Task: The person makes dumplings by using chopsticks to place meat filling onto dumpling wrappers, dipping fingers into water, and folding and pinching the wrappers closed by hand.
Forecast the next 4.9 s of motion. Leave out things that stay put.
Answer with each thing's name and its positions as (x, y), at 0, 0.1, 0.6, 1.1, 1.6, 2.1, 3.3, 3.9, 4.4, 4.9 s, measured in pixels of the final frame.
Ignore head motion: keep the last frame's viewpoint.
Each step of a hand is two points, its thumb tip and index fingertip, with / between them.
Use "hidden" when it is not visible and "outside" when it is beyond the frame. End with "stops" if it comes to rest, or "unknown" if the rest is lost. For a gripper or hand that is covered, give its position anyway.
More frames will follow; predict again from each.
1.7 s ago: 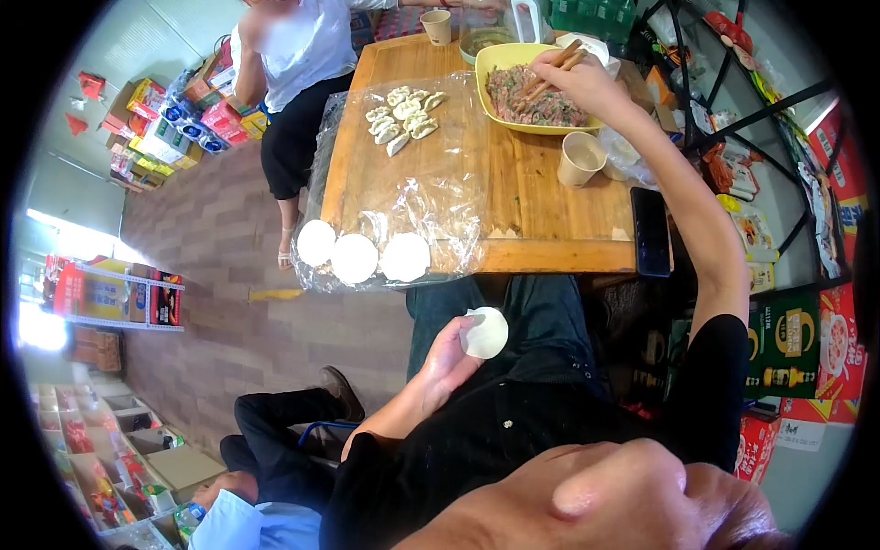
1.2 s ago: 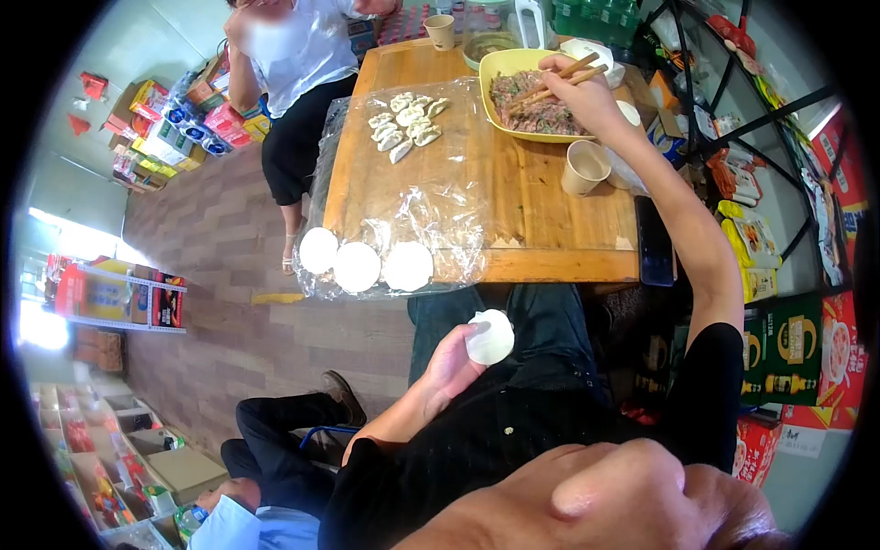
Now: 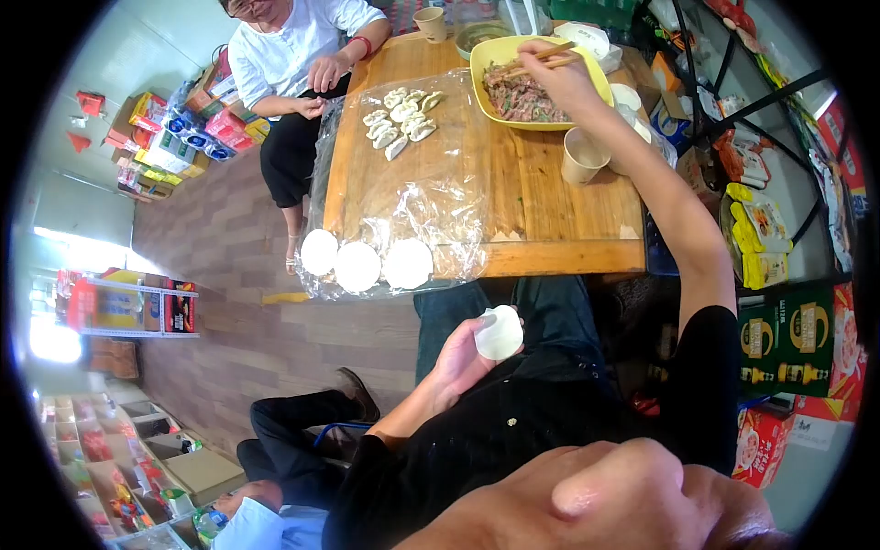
pair of wooden chopsticks: (542, 60) (530, 64) (556, 74) (604, 93) (614, 235) (606, 228) (578, 231) (573, 228) (569, 249) (561, 243)
round white dumpling wrapper: (499, 333) (499, 332) (497, 327) (499, 253) (521, 266) (510, 270) (489, 285) stops
left hand: (486, 319)/(513, 312) (488, 318)/(512, 311) (479, 315)/(508, 307) (443, 224)/(508, 224) (441, 219)/(535, 231) (449, 228)/(531, 236) (433, 259)/(499, 260) unknown
right hand: (528, 53)/(523, 57) (514, 61)/(514, 65) (545, 65)/(542, 73) (614, 80)/(598, 79) (650, 215)/(639, 187) (633, 201)/(614, 193) (599, 207)/(584, 196) (615, 196)/(596, 193) (604, 229)/(588, 221) (581, 213)/(566, 207)

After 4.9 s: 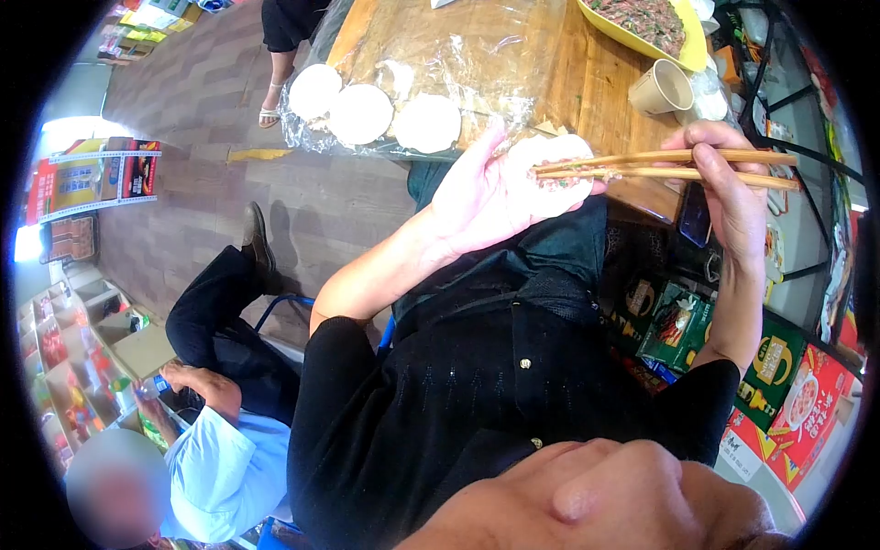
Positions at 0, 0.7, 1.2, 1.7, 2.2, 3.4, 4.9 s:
pair of wooden chopsticks: (667, 166) (686, 162) (668, 151) (726, 21) outside (698, 213) (658, 136)
round white dumpling wrapper: (549, 175) (545, 180) (541, 180) (553, 178) (559, 197) (569, 177) (561, 172)
left hand: (491, 112)/(579, 146) (483, 117)/(574, 149) (484, 116)/(572, 151) (513, 123)/(580, 150) (520, 146)/(583, 172) (493, 105)/(592, 142) (490, 101)/(597, 137)
right hand: (705, 149)/(687, 133) (730, 133)/(707, 113) (702, 116)/(680, 100) (743, 15)/(732, 4) outside (726, 247)/(719, 191) (731, 103)/(701, 85)

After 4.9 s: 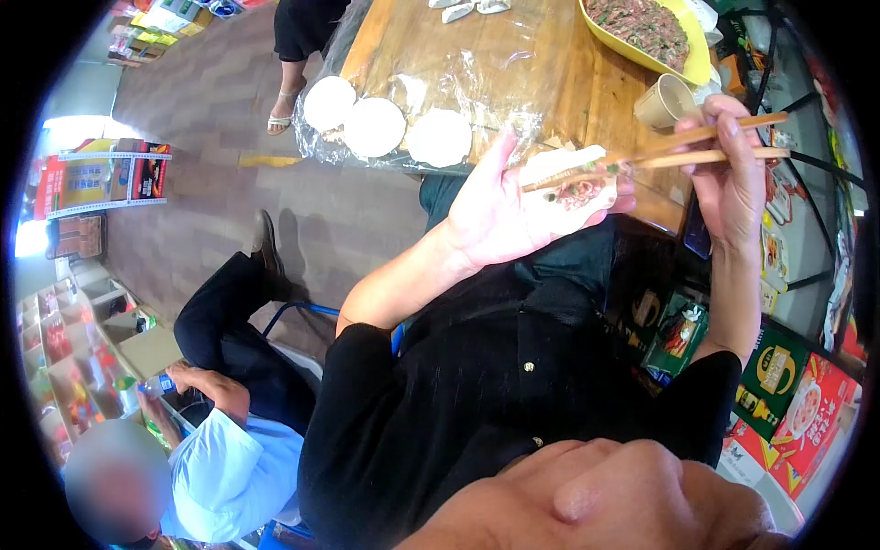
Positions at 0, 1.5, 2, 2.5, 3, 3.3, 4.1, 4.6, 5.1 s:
round white dumpling wrapper: (568, 188) (646, 231) (654, 251) (682, 256) (672, 238) (674, 234) (656, 212) (649, 224) (649, 215)
left hand: (501, 119)/(602, 155) (656, 189)/(677, 211) (686, 191)/(684, 148) (703, 146)/(692, 115) (676, 260)/(684, 217) (643, 256)/(661, 213) (639, 293)/(659, 242) (654, 241)/(663, 187) (623, 250)/(638, 254)
right hand: (730, 121)/(702, 104) (678, 194)/(632, 174) (690, 238)/(663, 215) (725, 248)/(689, 216) (714, 230)/(686, 204) (717, 221)/(686, 196) (694, 204)/(657, 179) (689, 210)/(643, 184) (689, 208)/(652, 186)

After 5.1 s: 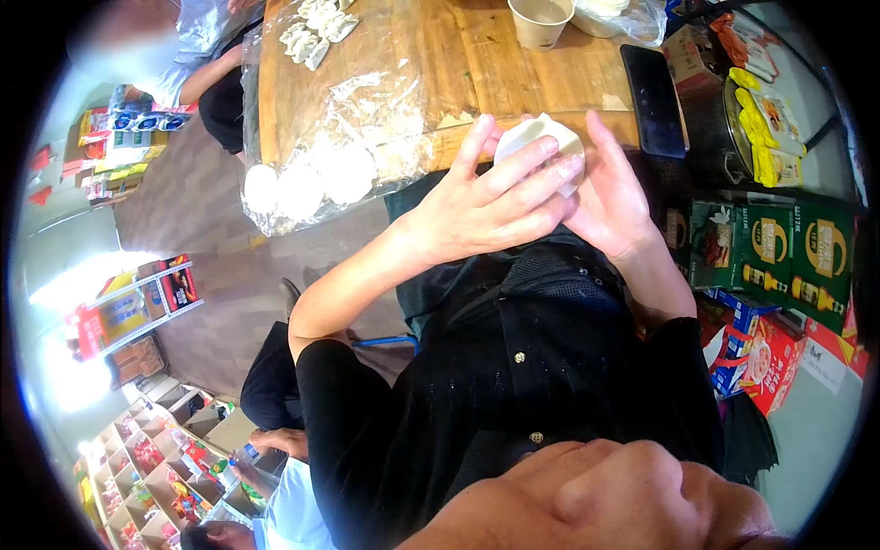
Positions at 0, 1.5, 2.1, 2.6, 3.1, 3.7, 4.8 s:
round white dumpling wrapper: (542, 151) (539, 180) (498, 171) (471, 191) (449, 191) (441, 192) (429, 173)
left hand: (536, 202)/(548, 201) (530, 181)/(517, 139) (485, 180)/(472, 143) (463, 207)/(419, 150) (454, 198)/(419, 155) (452, 207)/(430, 145) (426, 175)/(438, 154)
right hand: (592, 116)/(524, 120) (562, 178)/(531, 137) (506, 185)/(496, 162) (492, 192)/(481, 167) (474, 189)/(464, 176) (461, 189)/(453, 175) (467, 161)/(454, 117)

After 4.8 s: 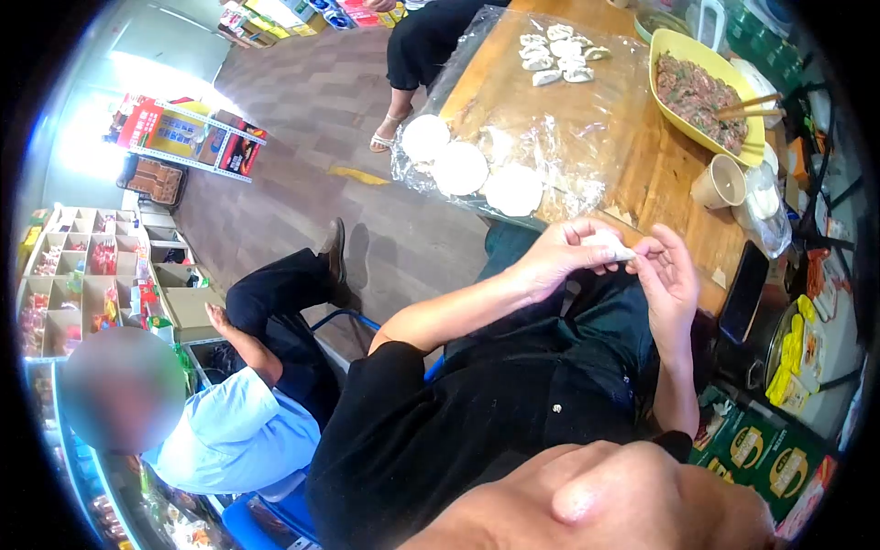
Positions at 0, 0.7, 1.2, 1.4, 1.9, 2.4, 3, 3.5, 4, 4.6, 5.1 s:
round white dumpling wrapper: (609, 247) (607, 261) (596, 258) (597, 258) (589, 250) (585, 251) (596, 259) (597, 260) (594, 263) (590, 269) (589, 255)
left hand: (612, 249)/(621, 238) (611, 265)/(610, 258) (600, 261)/(597, 255) (601, 260)/(598, 248) (591, 254)/(595, 215) (593, 255)/(598, 211) (588, 246)/(593, 248) (596, 255)/(600, 245) (595, 256)/(596, 248) (589, 254)/(592, 244) (588, 251)/(593, 242)
right hand: (640, 260)/(653, 224) (623, 274)/(635, 242) (610, 272)/(632, 236) (605, 268)/(630, 233) (607, 260)/(628, 228) (598, 259)/(631, 221) (607, 259)/(633, 237) (604, 260)/(636, 226) (601, 266)/(629, 228) (594, 273)/(618, 228) (599, 260)/(597, 230)

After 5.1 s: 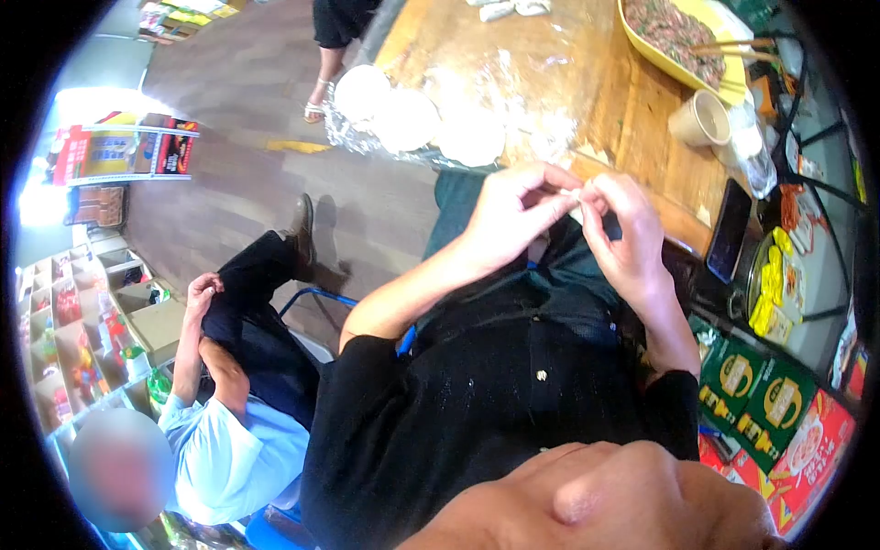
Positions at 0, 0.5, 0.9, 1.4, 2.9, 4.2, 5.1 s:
round white dumpling wrapper: (575, 205) (571, 177) (576, 189) (587, 184) (467, 4) (453, 7) (453, 7)
left hand: (573, 201)/(576, 189) (559, 175)/(562, 157) (567, 184)/(572, 163) (575, 186)/(584, 153) (461, 12)/outside (479, 125)/(504, 88) (479, 125)/(509, 92)
right hand: (586, 210)/(585, 177) (590, 180)/(590, 142) (584, 190)/(587, 174) (594, 192)/(598, 169) (650, 151)/(648, 140) (653, 156)/(649, 144) (628, 151)/(629, 133)

